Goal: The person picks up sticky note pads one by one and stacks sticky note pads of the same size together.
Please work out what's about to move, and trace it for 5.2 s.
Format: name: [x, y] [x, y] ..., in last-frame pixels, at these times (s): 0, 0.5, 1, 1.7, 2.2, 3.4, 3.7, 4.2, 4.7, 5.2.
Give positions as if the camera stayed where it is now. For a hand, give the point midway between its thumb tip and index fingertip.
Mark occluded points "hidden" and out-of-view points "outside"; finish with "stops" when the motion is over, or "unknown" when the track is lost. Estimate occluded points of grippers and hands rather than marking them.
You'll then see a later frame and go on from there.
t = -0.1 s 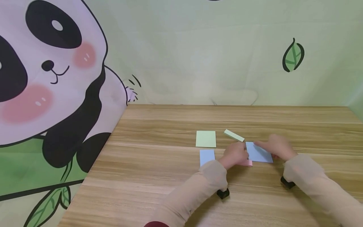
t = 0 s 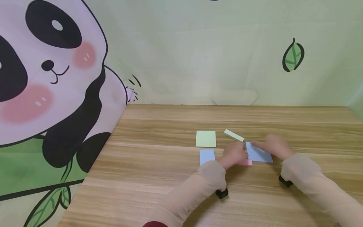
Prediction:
blue square sticky note pad: [259, 152] [259, 152] [259, 152] [259, 151] [259, 148] [239, 138] [234, 138] [225, 137] [217, 136] [211, 135]
left hand: [238, 151] [231, 147] [218, 138] [207, 135] [203, 134] [195, 135] [192, 139] stops
right hand: [251, 144] [245, 144] [244, 144] [243, 145] [244, 143] [226, 134] [222, 134] [215, 129] [207, 129] [203, 128]

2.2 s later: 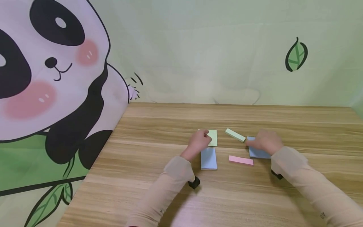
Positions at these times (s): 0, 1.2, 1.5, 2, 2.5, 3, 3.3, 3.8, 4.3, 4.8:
blue square sticky note pad: [260, 148] [240, 138] [236, 137] [227, 136] [218, 135] [213, 134] [210, 135] [209, 136] stops
left hand: [205, 133] [196, 134] [193, 138] stops
right hand: [245, 143] [227, 134] [224, 133] [216, 128] [208, 128] [204, 127] [202, 130] [201, 129] [200, 131] [200, 132]

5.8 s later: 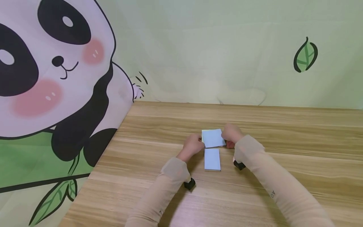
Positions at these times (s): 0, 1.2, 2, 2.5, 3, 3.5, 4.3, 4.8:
left hand: [197, 142] [198, 136] [199, 131] [199, 130] [197, 134] [199, 136] stops
right hand: [219, 135] [217, 128] [217, 128] [217, 127] [217, 129] [216, 131] [208, 131] [205, 135]

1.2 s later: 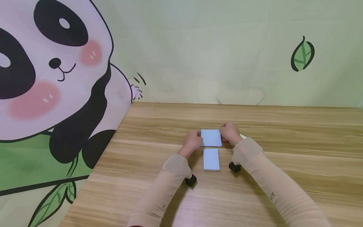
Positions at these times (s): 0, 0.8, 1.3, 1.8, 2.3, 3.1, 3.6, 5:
right hand: [216, 128] [216, 128] [215, 127] [216, 129] [215, 131] [206, 131] [204, 136] [214, 129]

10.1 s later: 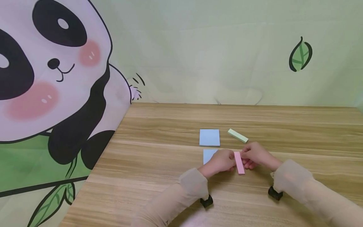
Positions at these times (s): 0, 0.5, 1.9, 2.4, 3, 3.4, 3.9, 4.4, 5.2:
left hand: [229, 158] [229, 157] [228, 146] [227, 139] [230, 139] stops
right hand: [234, 154] [234, 154] [238, 143] [238, 130] [236, 129] [236, 129] [235, 130] [236, 130] [234, 133]

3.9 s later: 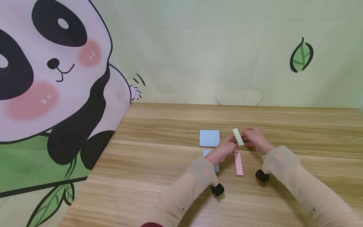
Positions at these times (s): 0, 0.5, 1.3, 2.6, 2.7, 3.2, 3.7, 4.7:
right hand: [235, 130] [236, 131] [235, 134] [235, 132] [234, 132] [233, 133] [230, 136] [230, 137]

